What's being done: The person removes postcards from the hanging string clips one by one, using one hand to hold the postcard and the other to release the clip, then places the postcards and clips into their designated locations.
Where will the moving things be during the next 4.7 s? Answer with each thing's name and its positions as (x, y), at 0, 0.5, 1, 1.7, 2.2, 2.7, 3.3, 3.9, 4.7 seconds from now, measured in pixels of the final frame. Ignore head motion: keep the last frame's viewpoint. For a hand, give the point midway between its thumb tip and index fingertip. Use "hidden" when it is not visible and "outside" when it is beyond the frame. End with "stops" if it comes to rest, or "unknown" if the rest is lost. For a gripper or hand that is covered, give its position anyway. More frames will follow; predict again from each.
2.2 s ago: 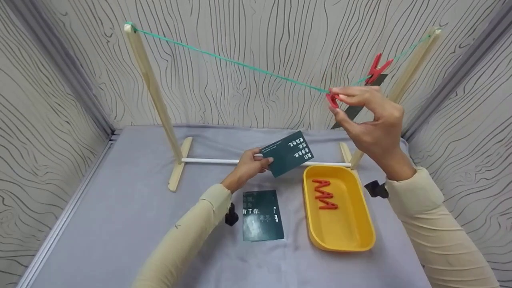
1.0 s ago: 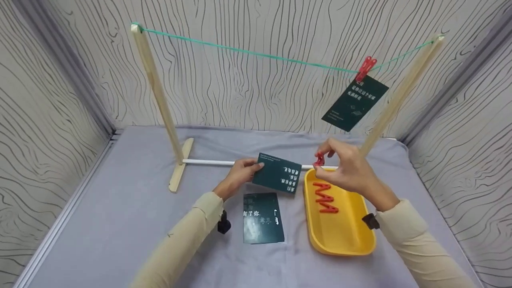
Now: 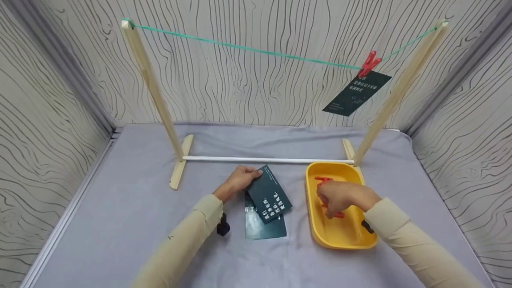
dark green postcard: (268, 194) (267, 205) (264, 209) (263, 219) stops
red clothespin: (324, 205) hidden hidden hidden (323, 211) (327, 211) (327, 211) (327, 210) (329, 214)
left hand: (268, 180) (272, 191) (270, 196) (271, 206) (273, 201) (271, 200) (271, 200) (273, 197) (278, 190)
right hand: (332, 218) (333, 227) (332, 231) (331, 229) (330, 226) (332, 223) (330, 222) (333, 221) (332, 213)

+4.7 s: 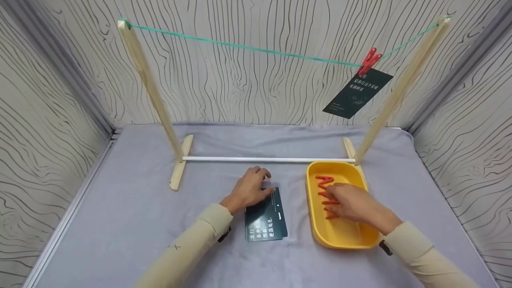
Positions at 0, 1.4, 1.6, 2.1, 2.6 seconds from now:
left hand: (278, 190) (284, 161) (287, 153) (300, 142) (308, 137)
right hand: (333, 212) (348, 148) (356, 131) (381, 94) (405, 66)

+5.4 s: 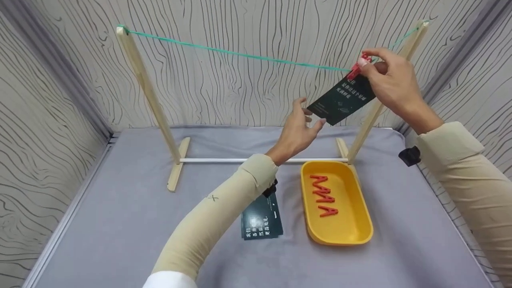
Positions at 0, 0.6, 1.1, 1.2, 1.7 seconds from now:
dark green postcard: (344, 98) (343, 109) (344, 112) stops
red clothespin: (358, 68) (356, 73) (353, 76) stops
left hand: (322, 117) (332, 125) stops
right hand: (366, 65) (365, 69) (360, 71) (359, 73) (361, 76)

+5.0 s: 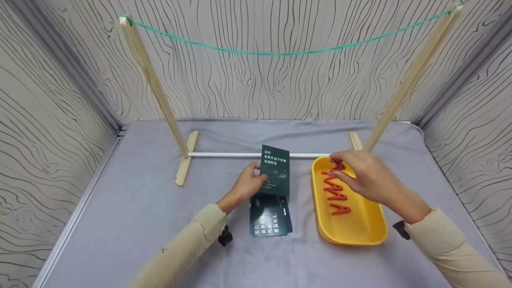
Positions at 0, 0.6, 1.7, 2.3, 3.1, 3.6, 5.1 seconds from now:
dark green postcard: (274, 171) (269, 178) (268, 193) (272, 203) (269, 210) stops
red clothespin: (337, 166) (337, 179) (333, 213) hidden hidden hidden hidden
left hand: (271, 180) (266, 187) (265, 204) (269, 209) (263, 211) stops
right hand: (337, 176) (334, 190) (339, 226) (339, 231) (340, 233) (336, 234) (332, 227)

